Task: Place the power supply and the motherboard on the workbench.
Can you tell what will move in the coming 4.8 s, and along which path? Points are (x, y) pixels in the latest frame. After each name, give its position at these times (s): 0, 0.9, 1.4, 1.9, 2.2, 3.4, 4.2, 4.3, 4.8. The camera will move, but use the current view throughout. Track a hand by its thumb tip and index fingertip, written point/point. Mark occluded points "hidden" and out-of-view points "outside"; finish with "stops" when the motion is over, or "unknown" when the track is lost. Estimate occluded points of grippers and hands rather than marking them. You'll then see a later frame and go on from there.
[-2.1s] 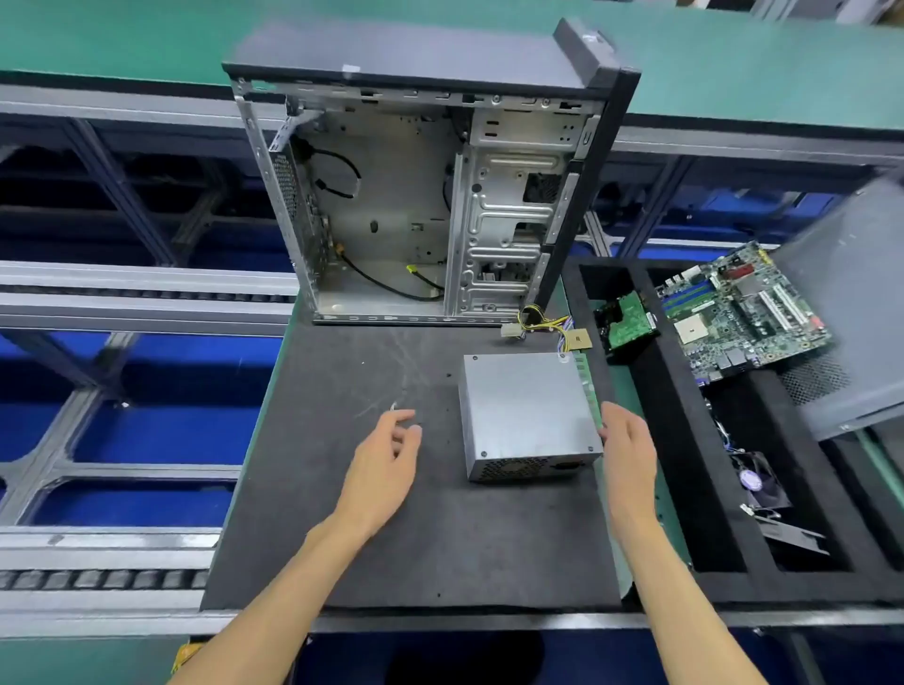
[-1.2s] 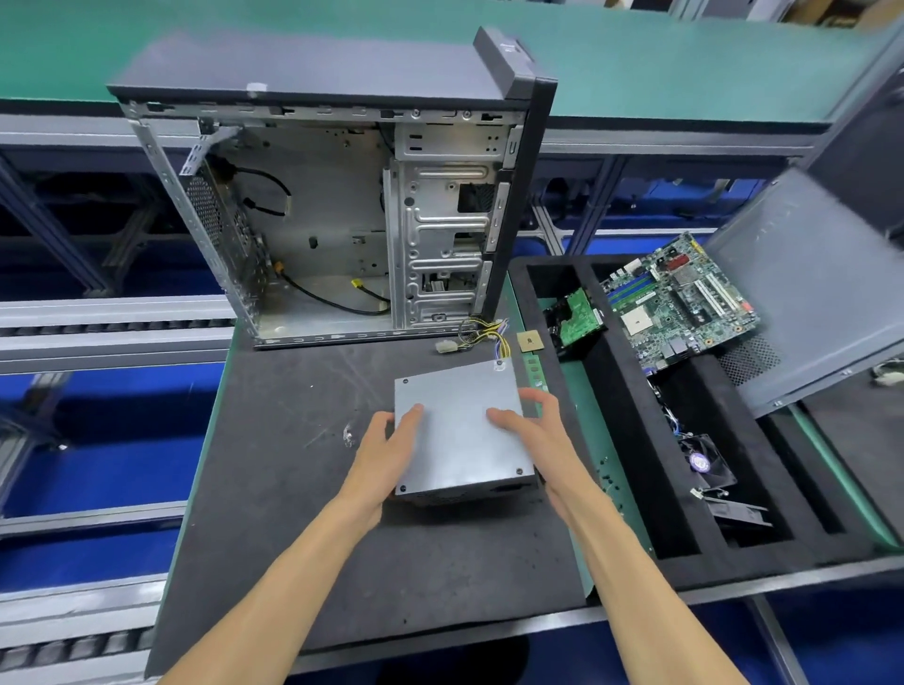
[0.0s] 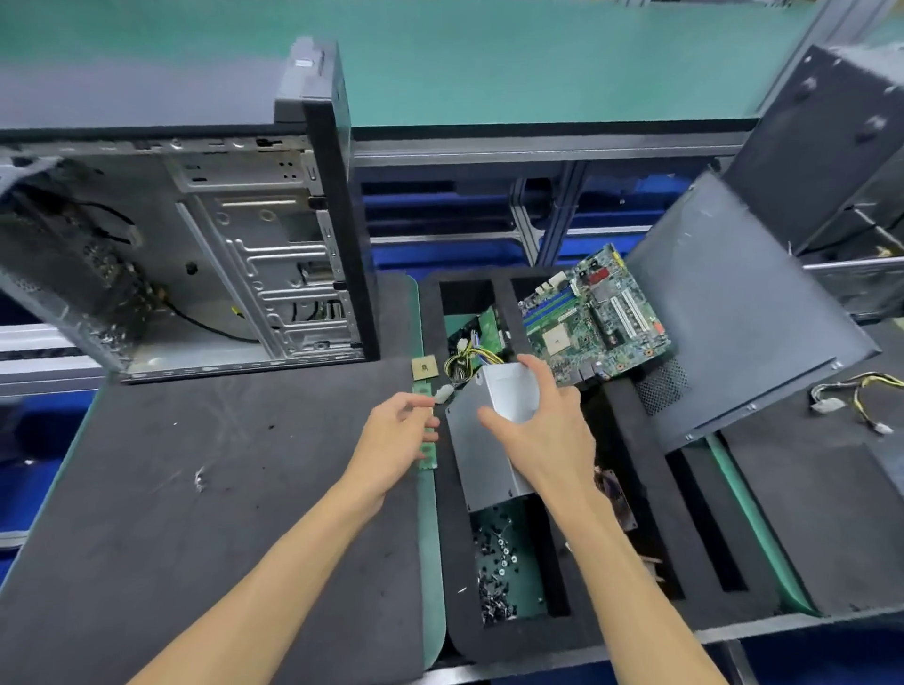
green motherboard: (593, 318) (593, 318) (593, 318) (594, 319) (590, 319) (669, 248) (468, 392) (451, 413) (293, 500)
left hand: (420, 407)/(438, 403) (419, 396)/(437, 389) (495, 358)/(508, 352) (561, 343)/(566, 332) (543, 346)/(553, 338) (536, 311)/(533, 301) (360, 382)/(357, 402) (341, 403)/(333, 418) (190, 490)/(181, 501)
right hand: (482, 408)/(518, 356) (465, 405)/(502, 368) (552, 356)/(574, 362) (635, 337)/(656, 356) (616, 320)/(650, 360) (722, 254)/(724, 312) (555, 410)/(543, 460) (529, 442)/(519, 495) (363, 539)/(397, 539)

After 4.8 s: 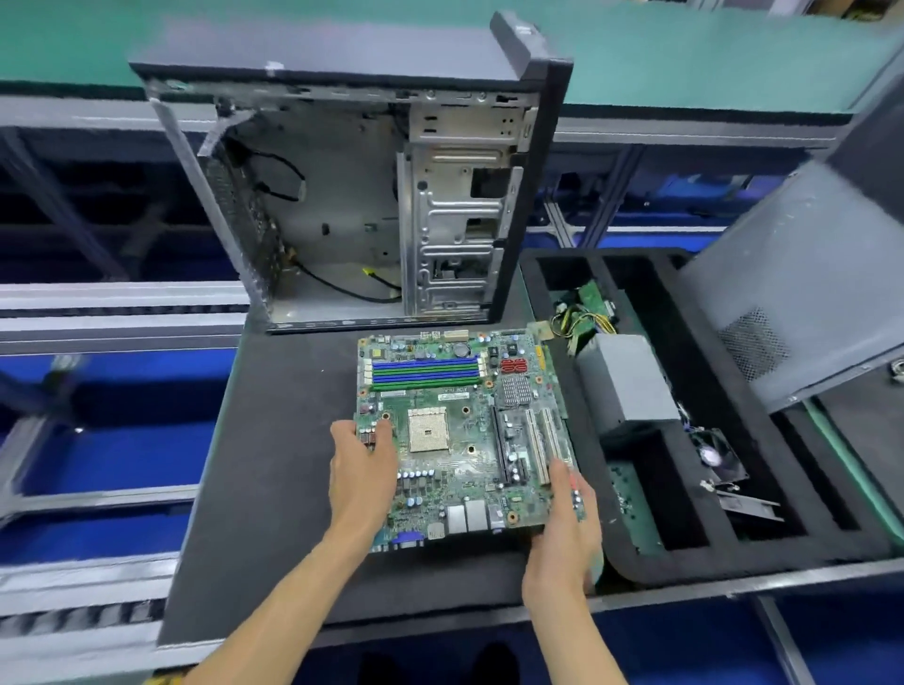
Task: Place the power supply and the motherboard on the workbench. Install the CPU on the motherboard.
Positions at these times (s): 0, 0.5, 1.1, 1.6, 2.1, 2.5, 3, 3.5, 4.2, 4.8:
green motherboard: (463, 432) (386, 443) (393, 452) stops
small square CPU: (541, 331) (541, 331) (541, 331) (541, 331) (541, 331) (541, 331) (541, 331) (543, 329) (539, 341) (434, 369)
left hand: (380, 416)/(365, 428) (308, 431)/(290, 440) (322, 459)/(290, 445) (358, 460)/(349, 427) (348, 460)/(349, 429) (404, 387)/(412, 367) (536, 351)/(535, 332) (543, 335)/(535, 310) (528, 343)/(536, 333) (435, 396)/(433, 346)
right hand: (554, 458)/(561, 468) (461, 459)/(482, 461) (466, 470)/(495, 468) (372, 472)/(385, 439) (375, 404)/(390, 404) (430, 381)/(434, 386) (554, 357)/(555, 348) (568, 356)/(563, 343) (551, 342)/(531, 352) (449, 376)/(433, 377)

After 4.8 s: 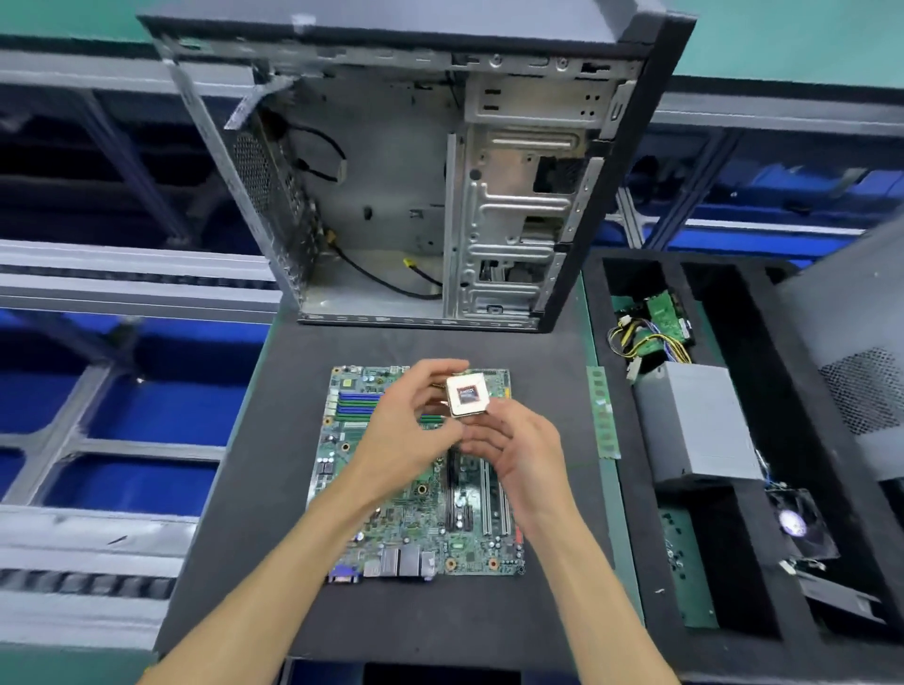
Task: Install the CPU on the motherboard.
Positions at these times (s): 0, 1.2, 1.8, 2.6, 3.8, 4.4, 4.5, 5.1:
small square CPU: (468, 394) (417, 440) (403, 457) (358, 438) (377, 464) (381, 466) (381, 467) (388, 461)
left hand: (465, 426)/(470, 367) (406, 449)/(408, 418) (400, 473)/(423, 432) (366, 453)/(363, 418) (376, 479)/(385, 439) (377, 484)/(388, 444) (378, 483)/(387, 444) (382, 476)/(396, 438)
right hand: (485, 406)/(465, 406) (424, 456)/(425, 433) (412, 447)/(413, 465) (395, 477)/(411, 457) (396, 435)/(402, 429) (399, 437)/(415, 426) (399, 436)/(410, 430) (408, 437)/(414, 432)

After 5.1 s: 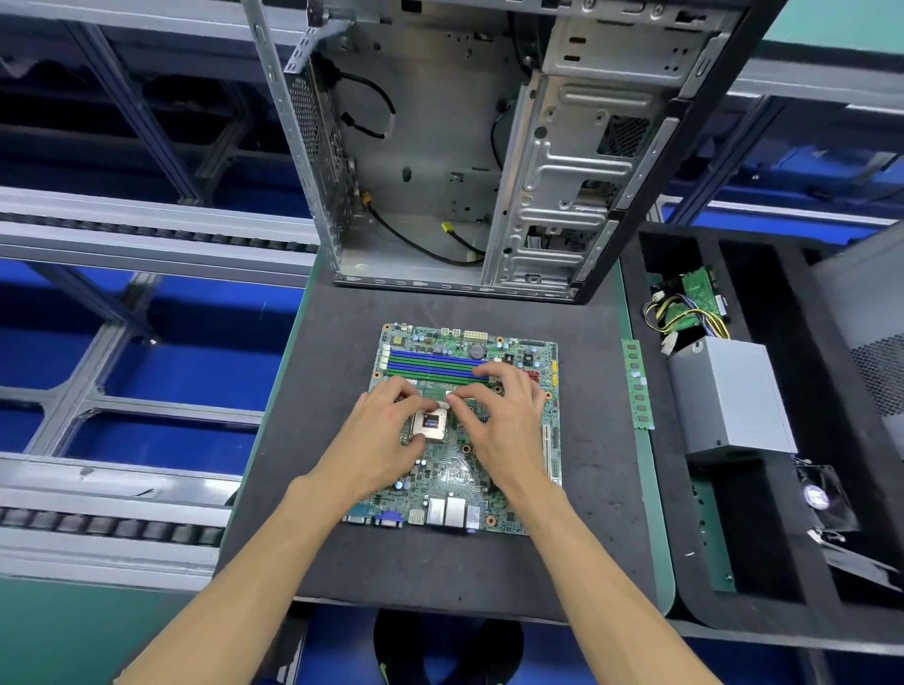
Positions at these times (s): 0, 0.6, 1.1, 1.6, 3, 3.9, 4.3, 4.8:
left hand: (423, 434)/(436, 399) (431, 433)/(437, 398) (431, 436)/(432, 402) (426, 419)/(427, 401) (437, 448)/(447, 430) (422, 451)/(435, 438) stops
right hand: (450, 398)/(455, 394) (450, 401)/(456, 397) (450, 401)/(456, 397) (450, 400)/(454, 398) (449, 402)/(455, 401) (449, 417)/(456, 423) (448, 439)/(456, 446) (437, 440)/(442, 454)

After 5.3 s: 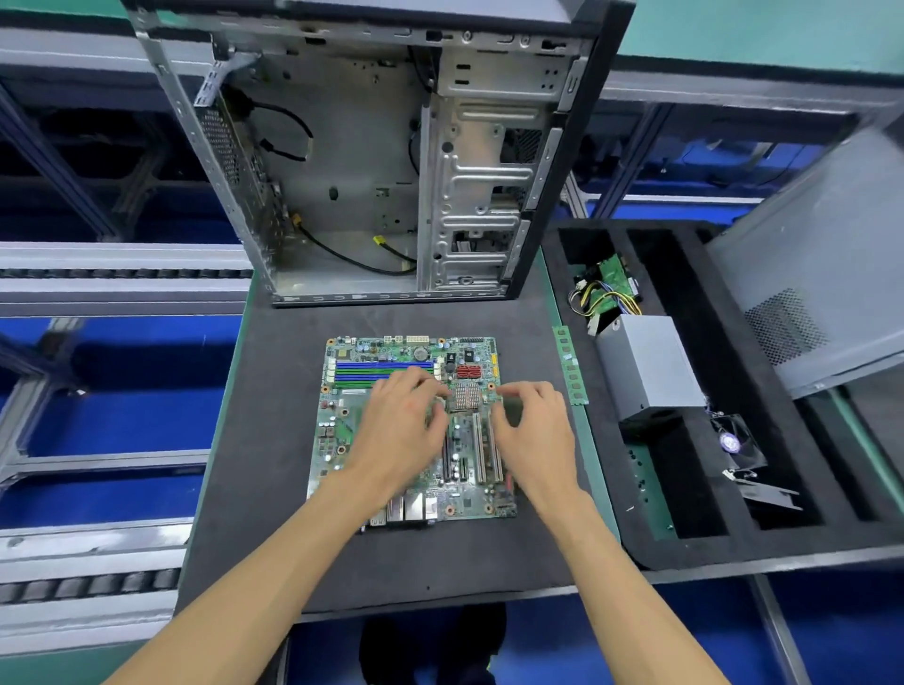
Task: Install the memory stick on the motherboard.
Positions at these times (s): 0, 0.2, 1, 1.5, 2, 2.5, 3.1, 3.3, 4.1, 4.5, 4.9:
green memory stick: (569, 364) (572, 361) (547, 305) (438, 338) (413, 357) (400, 345) (380, 346) (380, 349) (387, 351) stops
left hand: (438, 402)/(447, 392) (490, 380)/(497, 373) (547, 329)/(535, 332) (423, 343)/(442, 344) (333, 338)/(332, 335) (322, 358)/(334, 358) (321, 361)/(330, 361) (321, 362)/(330, 361) (374, 351)/(386, 341) (374, 358)/(389, 349) (379, 361)/(390, 346)
right hand: (497, 402)/(499, 389) (567, 387)/(572, 366) (548, 342)/(554, 325) (467, 331)/(485, 311) (431, 358)/(429, 357) (422, 337)/(412, 336) (398, 334)/(389, 334) (400, 337)/(390, 336) (438, 340)/(431, 354) (444, 349)/(439, 359) (437, 343)/(433, 343)

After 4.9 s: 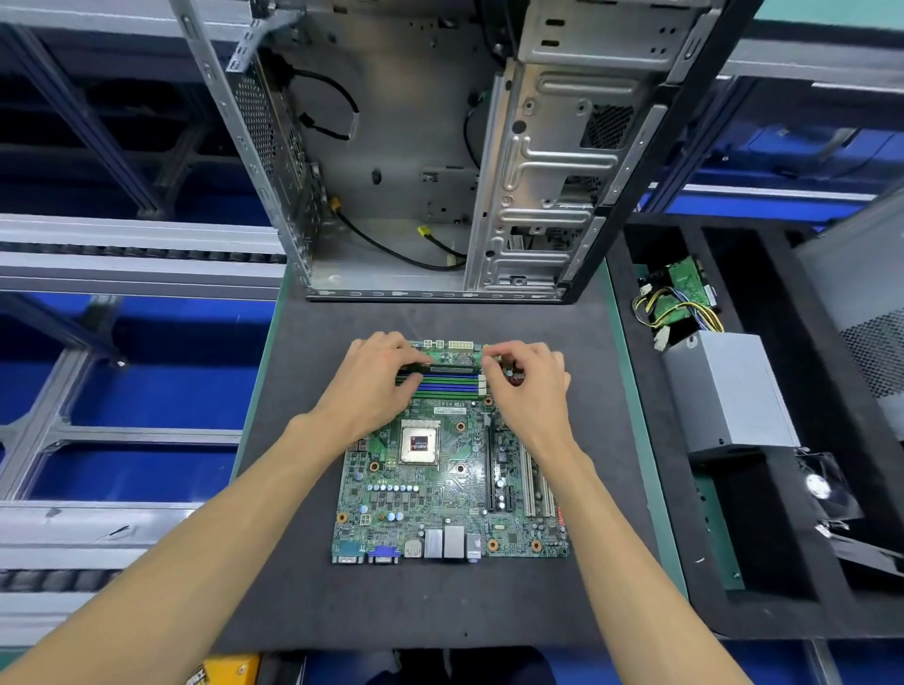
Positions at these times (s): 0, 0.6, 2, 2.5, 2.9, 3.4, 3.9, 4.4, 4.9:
left hand: (419, 370)/(431, 353) (381, 350)/(364, 368) (380, 352)/(371, 363) (470, 356)/(458, 370) (472, 356)/(455, 370) (471, 351)/(454, 367) (446, 365)/(448, 367) (380, 392)/(346, 387) (384, 393)/(367, 389)
right hand: (484, 355)/(480, 354) (455, 353)/(459, 365) (387, 353)/(389, 356) (501, 364)/(510, 387) (480, 356)/(495, 393) (472, 357)/(493, 386) (485, 379)/(487, 393) (535, 400)/(566, 395) (541, 398)/(565, 401)

